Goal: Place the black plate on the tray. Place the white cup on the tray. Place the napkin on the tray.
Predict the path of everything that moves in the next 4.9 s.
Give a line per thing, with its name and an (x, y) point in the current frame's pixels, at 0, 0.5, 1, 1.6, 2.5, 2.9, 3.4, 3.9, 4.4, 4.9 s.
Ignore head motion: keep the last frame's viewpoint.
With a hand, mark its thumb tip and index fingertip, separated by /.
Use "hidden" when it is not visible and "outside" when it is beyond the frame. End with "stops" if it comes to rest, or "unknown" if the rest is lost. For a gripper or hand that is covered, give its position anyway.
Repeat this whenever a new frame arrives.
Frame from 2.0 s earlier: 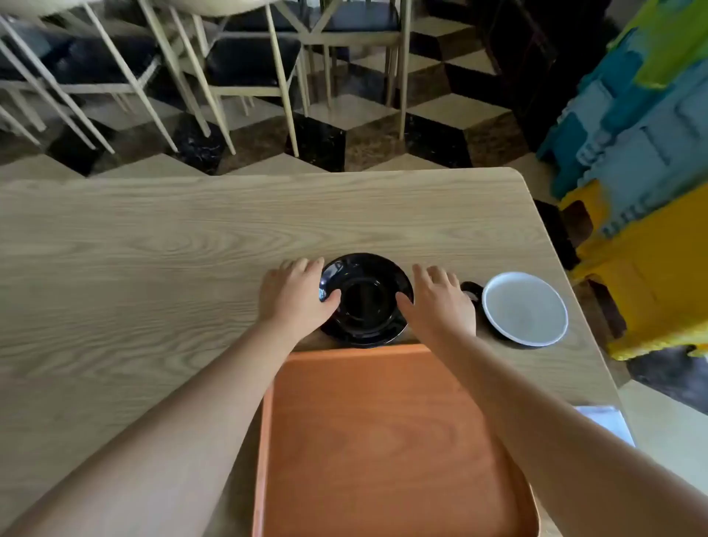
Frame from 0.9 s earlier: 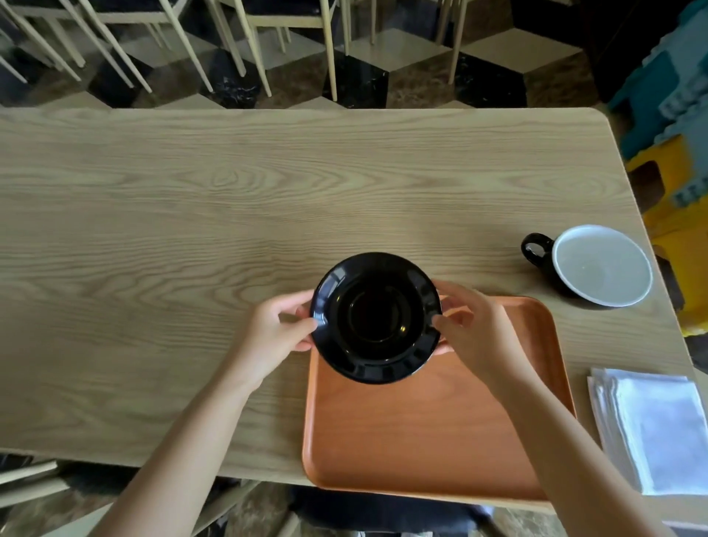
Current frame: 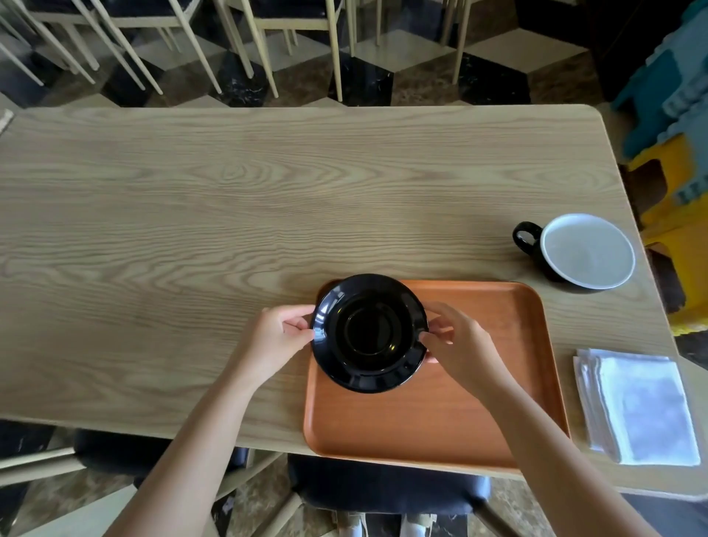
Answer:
white cup with black handle: (585, 252) (585, 252) (579, 252) (543, 267) (515, 302) stops
folded white napkin: (638, 406) (638, 406) (638, 406) (638, 406) (638, 406) (638, 406) (638, 406) (637, 410) (527, 411) (504, 410)
left hand: (313, 333)/(316, 305) (452, 255)/(444, 219) (540, 279)/(548, 239) (496, 311)/(497, 270) (479, 344)/(471, 310) (588, 418)/(600, 359) (617, 487)/(633, 424) (615, 441)/(568, 376) (494, 447)/(508, 397) (470, 458)/(479, 409)
right hand: (425, 335)/(410, 305) (547, 282)/(557, 246) (585, 295)/(610, 258) (566, 317)/(574, 259) (544, 345)/(545, 291) (634, 396)/(652, 359) (682, 438)/(660, 401) (686, 442)/(690, 407) (568, 447)/(548, 400) (535, 461)/(536, 415)

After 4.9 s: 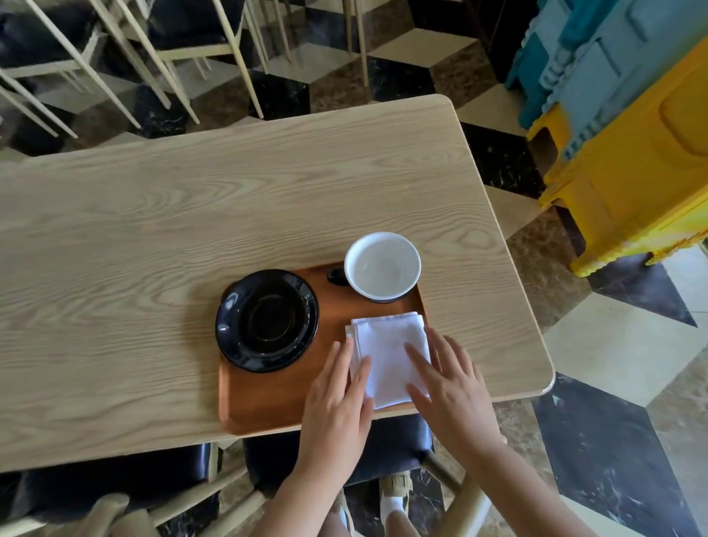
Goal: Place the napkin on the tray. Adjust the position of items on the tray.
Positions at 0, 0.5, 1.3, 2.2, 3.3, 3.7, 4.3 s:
black plate: (267, 320) (267, 320) (270, 319) (273, 345) (267, 344) stops
white cup with black handle: (382, 267) (382, 267) (382, 267) (382, 267) (384, 266) (375, 274) (368, 280)
left hand: (366, 405)/(367, 362) (370, 399)/(371, 359) (251, 401)/(245, 358) (248, 435)/(247, 390) (359, 276)/(351, 246) (341, 277)/(339, 258) (329, 287)/(324, 266)
right hand: (416, 393)/(413, 356) (406, 376)/(406, 349) (293, 374)/(286, 345) (303, 411)/(297, 380) (408, 272)/(411, 237) (415, 274)/(400, 242) (401, 287)/(395, 256)

